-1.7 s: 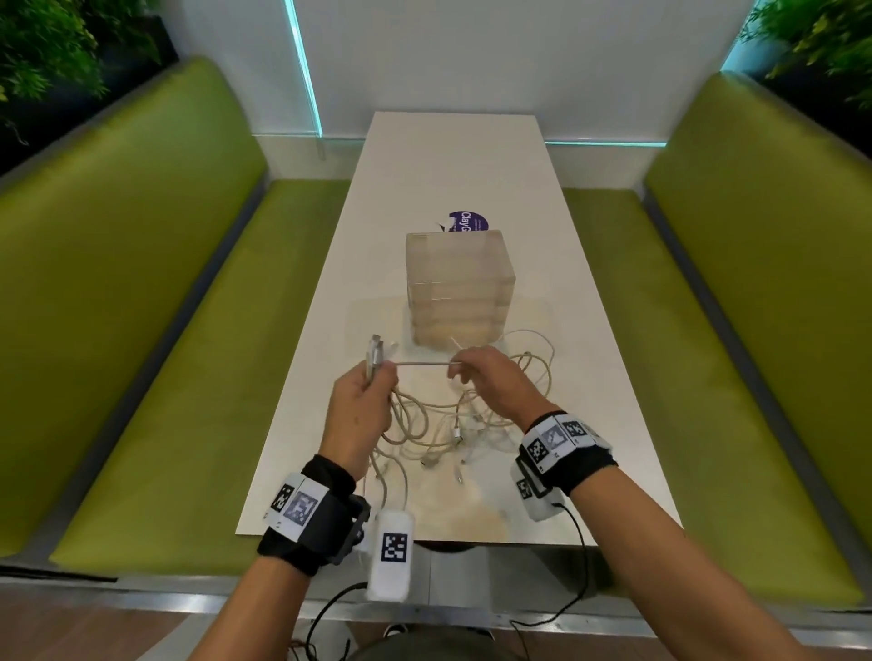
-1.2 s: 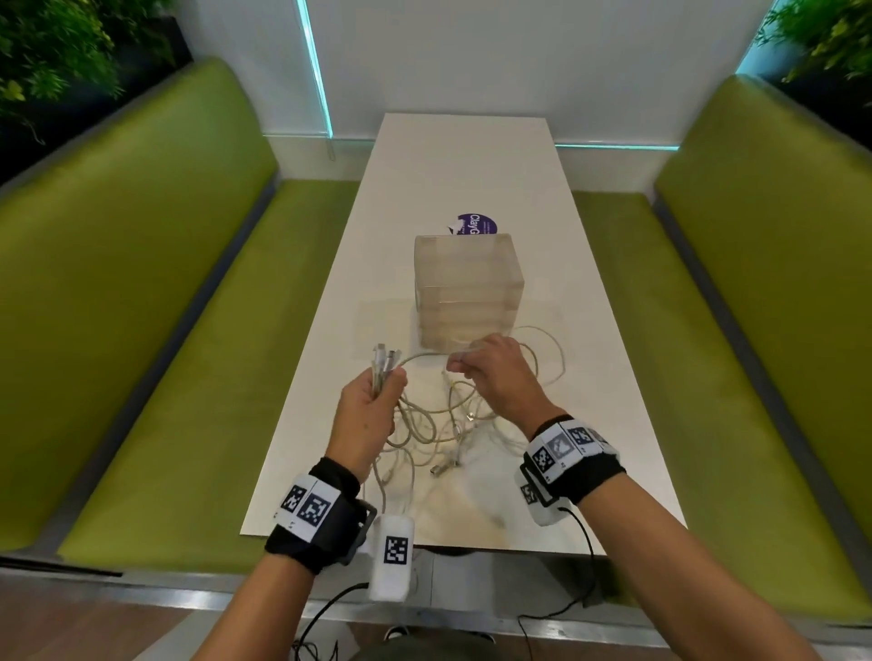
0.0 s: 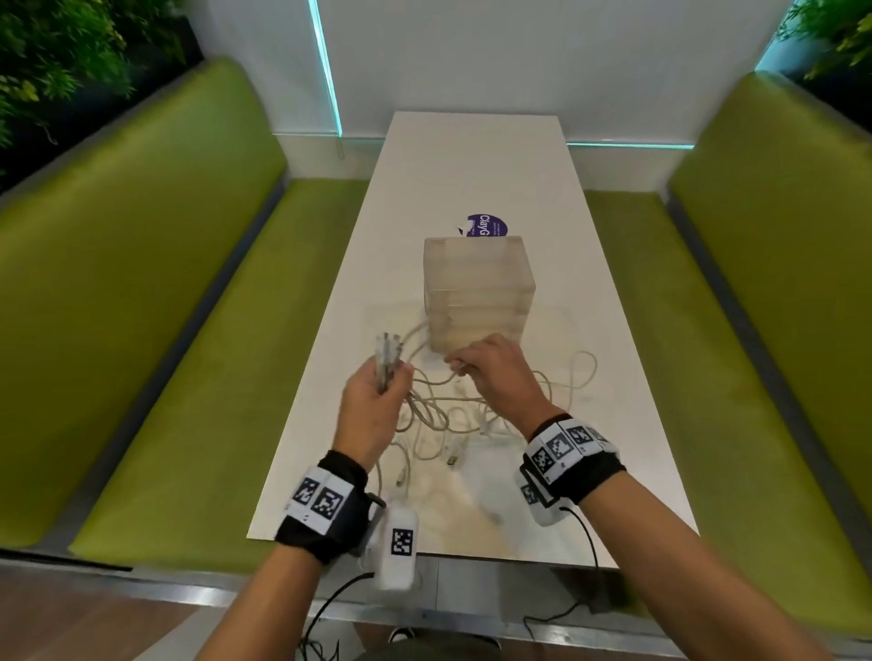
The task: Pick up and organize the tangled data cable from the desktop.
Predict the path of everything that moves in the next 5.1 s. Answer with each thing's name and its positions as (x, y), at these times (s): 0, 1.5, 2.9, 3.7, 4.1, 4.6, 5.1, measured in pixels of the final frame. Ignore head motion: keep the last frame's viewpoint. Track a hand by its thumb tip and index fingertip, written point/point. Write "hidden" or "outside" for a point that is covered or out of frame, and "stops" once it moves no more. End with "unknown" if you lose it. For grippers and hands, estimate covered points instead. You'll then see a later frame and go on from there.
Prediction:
bunch of white and beige data cables: (425, 406) (425, 471) (390, 461) (390, 449) (408, 439) (401, 445) (391, 442)
left hand: (404, 363)/(402, 380) (439, 471)/(445, 479) (357, 376)/(356, 402) (356, 396)/(367, 410) (381, 391)/(394, 407) (375, 372)/(403, 368) (353, 370)/(361, 364)
right hand: (462, 366)/(445, 362) (455, 455)/(438, 440) (480, 495)/(446, 478) (486, 412)/(477, 411) (490, 359)/(482, 354) (436, 476)/(420, 468) (458, 481)/(464, 496)

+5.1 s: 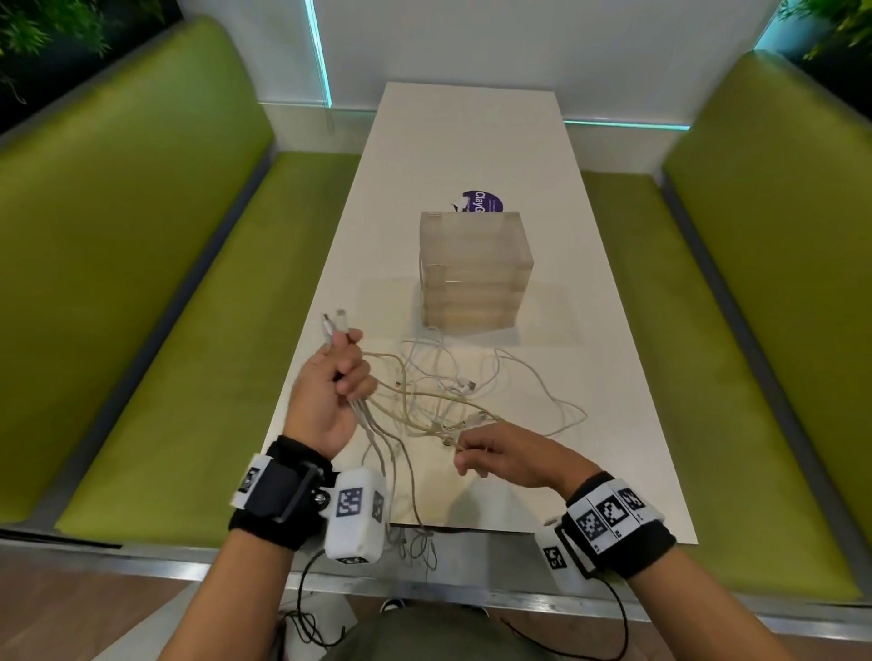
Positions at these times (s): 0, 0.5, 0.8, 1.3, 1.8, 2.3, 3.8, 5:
bunch of white and beige data cables: (388, 416) (407, 409) (411, 414) (378, 395) (412, 414) (382, 404) (345, 391) (356, 411)
left hand: (350, 343)/(358, 337) (363, 340)/(390, 349) (405, 342)/(410, 374) (333, 325)/(350, 347) (413, 357)/(419, 383) (381, 357)/(375, 365) (331, 350)/(327, 367) (352, 367)/(346, 383)
right hand: (455, 455)/(461, 469) (462, 365)/(452, 383) (432, 387)/(420, 397) (460, 392)/(458, 410) (421, 363)/(417, 367) (441, 364)/(444, 370) (469, 365)/(466, 375) (460, 361)/(448, 351)

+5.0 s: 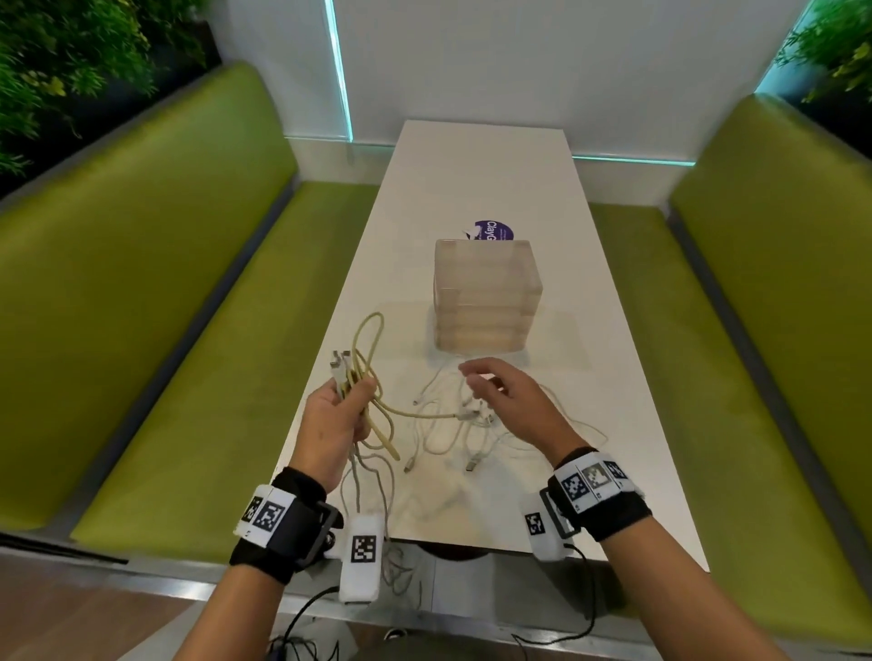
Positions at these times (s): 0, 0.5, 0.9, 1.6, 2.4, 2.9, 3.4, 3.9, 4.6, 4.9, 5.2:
bunch of white and beige data cables: (373, 423) (427, 478) (426, 488) (401, 502) (399, 480) (433, 454) (437, 453) (386, 442) (371, 436) (381, 442) (399, 459)
left hand: (370, 381)/(365, 396) (453, 464)/(435, 462) (460, 456)/(447, 442) (414, 408)/(426, 409) (409, 406)/(418, 424) (444, 392)/(461, 390) (446, 390)/(458, 393) (350, 344)/(365, 353) (322, 335)/(341, 344) (336, 341)/(354, 351) (383, 366)/(400, 379)
right hand: (472, 379)/(461, 369) (450, 438)/(438, 425) (449, 466)/(446, 453) (481, 596)/(452, 561) (480, 465)/(462, 454) (479, 382)/(475, 376) (476, 379)/(474, 358) (478, 426)/(487, 448) (455, 456)/(458, 461) (450, 524)/(444, 522) (448, 531)/(446, 518)

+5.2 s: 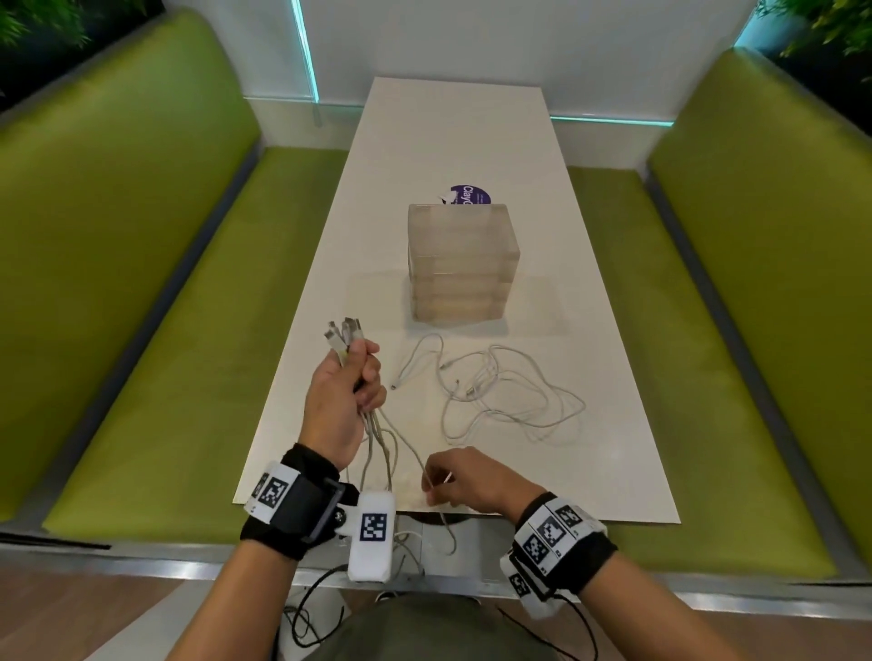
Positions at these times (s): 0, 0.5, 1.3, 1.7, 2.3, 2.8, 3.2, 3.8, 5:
bunch of white and beige data cables: (376, 433) (378, 456) (388, 452) (394, 450) (379, 446) (406, 442) (397, 443) (407, 437) (339, 417)
left hand: (354, 339)/(373, 352) (361, 373)/(374, 395) (392, 399)/(403, 411) (398, 396)/(413, 407) (358, 370)/(370, 366) (403, 358)/(430, 376) (401, 375)/(410, 382) (419, 380)/(424, 391) (298, 331)/(299, 357)
right hand: (429, 500)/(427, 488) (449, 440)/(452, 429) (478, 375)/(476, 381) (445, 418)/(440, 411) (446, 445)/(452, 460) (437, 399)/(439, 424) (429, 435)/(441, 445) (448, 386)/(452, 412) (482, 336)/(486, 345)

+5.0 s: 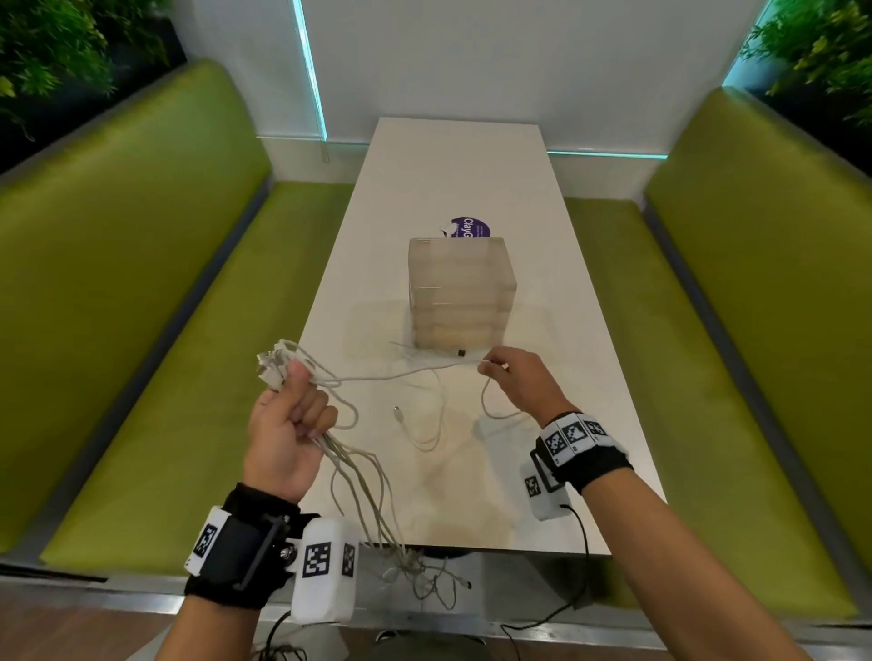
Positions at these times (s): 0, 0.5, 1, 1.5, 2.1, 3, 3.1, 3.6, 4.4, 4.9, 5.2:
bunch of white and beige data cables: (338, 447) (361, 454) (366, 465) (392, 501) (363, 503) (358, 489) (358, 489) (393, 468) (342, 445) (376, 453) (421, 465)
left hand: (299, 364)/(299, 389) (337, 370)/(335, 403) (356, 379)/(355, 405) (424, 436)/(405, 449) (374, 405)/(375, 415) (348, 393)/(363, 412) (344, 391)/(357, 414) (386, 386)/(411, 395) (293, 349)/(312, 357) (353, 356)/(371, 370) (425, 382)/(434, 401)
right hand: (480, 365)/(484, 374) (460, 500)/(459, 487) (453, 558)/(446, 533) (413, 453)/(401, 384) (437, 535)/(450, 542) (426, 445)/(423, 439) (434, 442)/(434, 436) (418, 429)/(414, 429) (435, 582)/(439, 599) (444, 564)/(435, 542) (414, 512)/(406, 465)

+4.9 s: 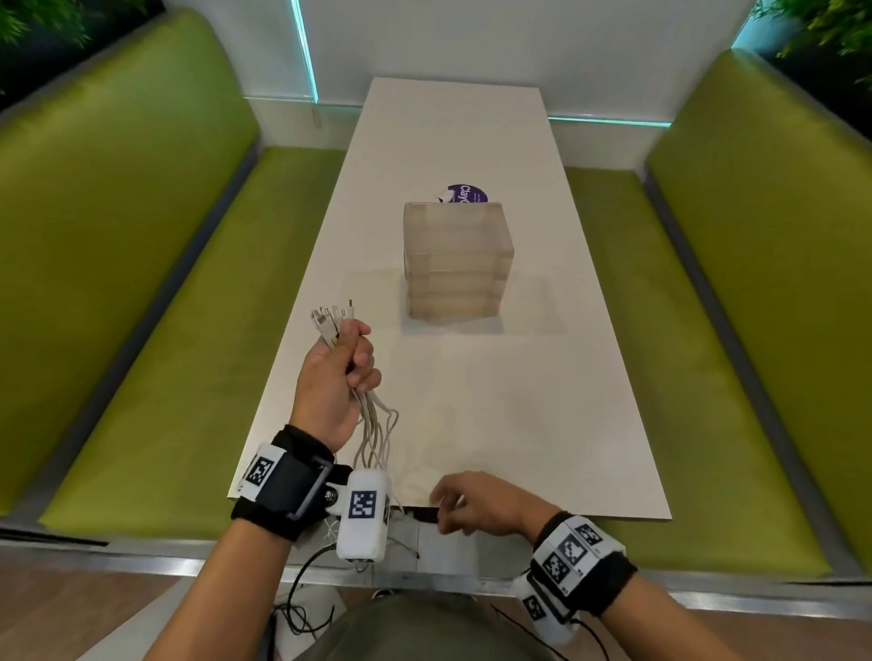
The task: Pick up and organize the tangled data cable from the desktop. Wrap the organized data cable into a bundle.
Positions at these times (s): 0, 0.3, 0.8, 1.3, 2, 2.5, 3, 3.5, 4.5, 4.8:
bunch of white and beige data cables: (371, 416) (415, 427) (426, 416) (436, 405) (447, 386) (440, 391) (449, 330) (455, 288) (413, 292) (431, 303)
left hand: (346, 319)/(365, 333) (420, 345)/(429, 364) (456, 385)/(443, 336) (458, 397)/(401, 320) (459, 391)/(458, 428) (441, 417)/(433, 453) (447, 373)/(439, 404) (499, 250)/(488, 233) (466, 254)/(469, 260) (438, 221)/(451, 240)
right hand: (437, 524)/(429, 503) (408, 472)/(400, 428) (443, 396)/(433, 387) (432, 370)/(422, 379) (450, 303)/(435, 327) (446, 281)/(436, 305) (450, 171)/(438, 206) (464, 62)/(450, 104) (474, 283)/(484, 292) (458, 269)/(451, 289)

